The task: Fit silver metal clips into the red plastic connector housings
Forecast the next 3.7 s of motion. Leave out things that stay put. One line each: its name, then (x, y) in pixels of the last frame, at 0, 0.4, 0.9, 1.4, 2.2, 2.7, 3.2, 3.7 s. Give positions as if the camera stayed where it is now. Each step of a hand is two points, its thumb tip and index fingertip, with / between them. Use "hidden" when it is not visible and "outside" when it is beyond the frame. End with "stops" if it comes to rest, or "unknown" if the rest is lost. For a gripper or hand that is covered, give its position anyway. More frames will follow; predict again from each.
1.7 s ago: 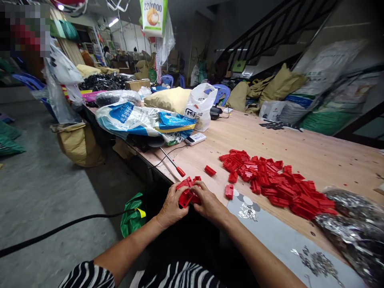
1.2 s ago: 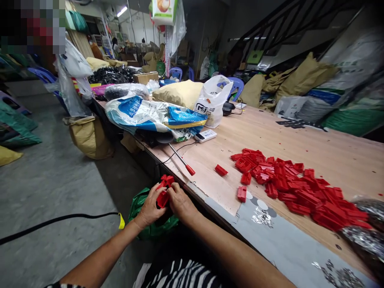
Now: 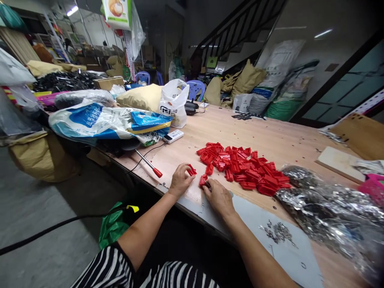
red connector housing: (191, 170) (188, 176) (142, 204) hidden hidden hidden hidden hidden
red connector housing: (203, 181) (196, 184) (147, 206) hidden hidden hidden hidden hidden
red connector housing: (209, 170) (209, 170) (209, 170) (212, 172) (210, 177) stops
green woven sack: (114, 226) (114, 226) (114, 226) (114, 226) (123, 231) (127, 234) (125, 232) (129, 232)
left hand: (194, 175)/(193, 170) (190, 182)/(188, 171) (144, 212)/(151, 202) (157, 219)/(163, 208) (152, 234)/(156, 226) (130, 209)/(124, 198) (124, 210)/(124, 196) (132, 202)/(130, 200)
right hand: (205, 186)/(205, 186) (200, 190)/(196, 189) (151, 213)/(150, 210) (215, 174)/(213, 170) (215, 186)/(213, 184) (214, 184)/(214, 181) (163, 228)/(155, 217) (161, 222)/(159, 218)

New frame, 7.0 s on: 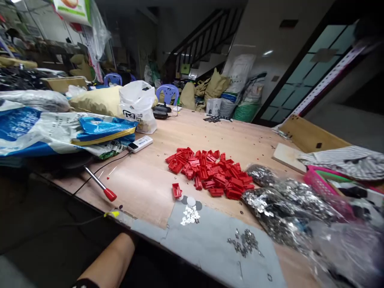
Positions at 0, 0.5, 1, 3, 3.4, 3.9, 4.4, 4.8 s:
red connector housing: (176, 190) (176, 190) (176, 190) (176, 190) (176, 190) (172, 191) (182, 233) (187, 241)
small yellow-handled screwdriver: hidden hidden hidden hidden hidden (260, 281) (238, 236) (240, 236)

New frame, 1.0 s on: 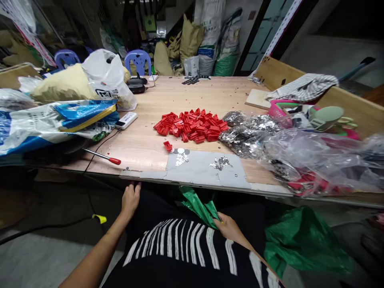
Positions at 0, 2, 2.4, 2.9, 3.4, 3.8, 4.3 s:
red connector housing: (168, 146) (168, 146) (168, 146) (165, 147) (176, 166) (181, 168) (183, 174)
green woven sack: (199, 206) (185, 208) (183, 198) stops
small yellow-handled screwdriver: hidden hidden hidden (230, 175) (218, 162) (218, 160) (214, 171)
silver metal clip: hidden hidden hidden hidden hidden (212, 161) (200, 172)
right hand: (212, 216)/(214, 222) (191, 205)/(191, 207) (193, 198)/(189, 197) (223, 174)/(221, 177) (217, 164)/(217, 166) (215, 161)/(214, 161) (203, 170)/(204, 172)

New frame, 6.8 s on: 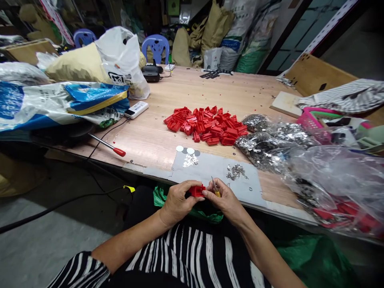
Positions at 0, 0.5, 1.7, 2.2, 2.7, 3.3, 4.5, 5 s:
red connector housing: (197, 191) (198, 194) (174, 172) (176, 172) (177, 172) (179, 174) stops
small yellow-handled screwdriver: (216, 189) (214, 191) (196, 162) (199, 163) (202, 165) (207, 167) (219, 169) (222, 170)
silver metal clip: hidden hidden hidden hidden hidden (202, 168) (210, 165) (212, 167)
left hand: (203, 198)/(202, 186) (206, 203)/(204, 189) (178, 175)/(172, 167) (181, 175)/(175, 167) (182, 176)/(177, 168) (184, 178)/(179, 169) stops
right hand: (203, 189)/(210, 192) (206, 193)/(205, 190) (194, 165)/(191, 163) (197, 165)/(195, 165) (201, 167)/(196, 167) (205, 169)/(203, 169) (213, 167)/(209, 164) (214, 167)/(212, 166)

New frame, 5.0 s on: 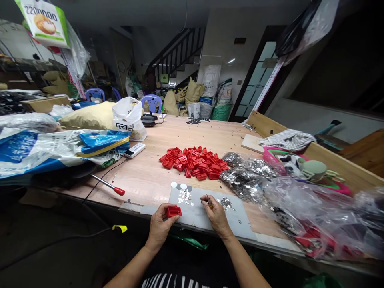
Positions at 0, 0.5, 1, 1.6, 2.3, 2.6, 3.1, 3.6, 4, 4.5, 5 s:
red connector housing: (173, 211) (173, 212) (174, 210) (188, 209) (195, 212) (193, 212) (186, 211) (184, 211) stops
small yellow-handled screwdriver: (210, 203) (211, 203) (209, 203) (210, 208) (210, 218) (207, 217) (200, 209) (194, 218) (195, 218) (191, 218) (196, 216)
silver metal clip: (202, 201) (202, 201) (200, 200) (199, 208) (200, 221) (197, 222) hidden hidden hidden hidden hidden
left hand: (178, 215)/(174, 207) (177, 216)/(174, 207) (178, 214)/(174, 205) (192, 214)/(187, 197) (197, 216)/(197, 201) (195, 217)/(195, 203) (191, 219)/(191, 206) (187, 218)/(189, 206) (188, 218)/(190, 206) (188, 218)/(188, 208) (189, 217)/(186, 208)
right hand: (203, 200)/(201, 200) (204, 201)/(201, 199) (202, 202)/(200, 199) (200, 208)/(198, 206) (200, 221)/(199, 224) (197, 223)/(197, 222) (202, 214)/(195, 208) (195, 219)/(190, 218) (195, 218)/(190, 218) (193, 218)/(189, 219) (198, 218)/(193, 213)

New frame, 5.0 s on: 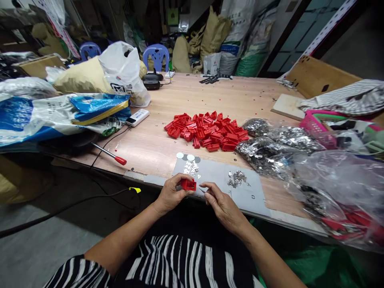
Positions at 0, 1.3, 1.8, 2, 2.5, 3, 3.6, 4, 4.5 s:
red connector housing: (188, 185) (189, 188) (188, 188) (189, 188) (153, 166) stops
red connector housing: (212, 147) (212, 147) (212, 147) (212, 147) (212, 150) (190, 178) (190, 188) (188, 185) (191, 187)
small yellow-handled screwdriver: (204, 190) (199, 188) (198, 187) (198, 178) hidden hidden (247, 178) (240, 175) (221, 178)
left hand: (195, 191)/(193, 181) (186, 182)/(191, 182) (185, 183)/(187, 185) (185, 183)/(187, 187) (159, 171)/(157, 162) (194, 192)/(189, 172) (195, 195)/(191, 183) (192, 191)/(190, 178) (196, 195)/(192, 182)
right hand: (206, 193)/(200, 186) (198, 192)/(192, 181) (196, 189)/(192, 186) (200, 177)/(194, 182) (216, 151)/(215, 145) (191, 185)/(190, 181) (243, 179)/(242, 181) (238, 176)/(239, 178) (213, 179)/(213, 179)

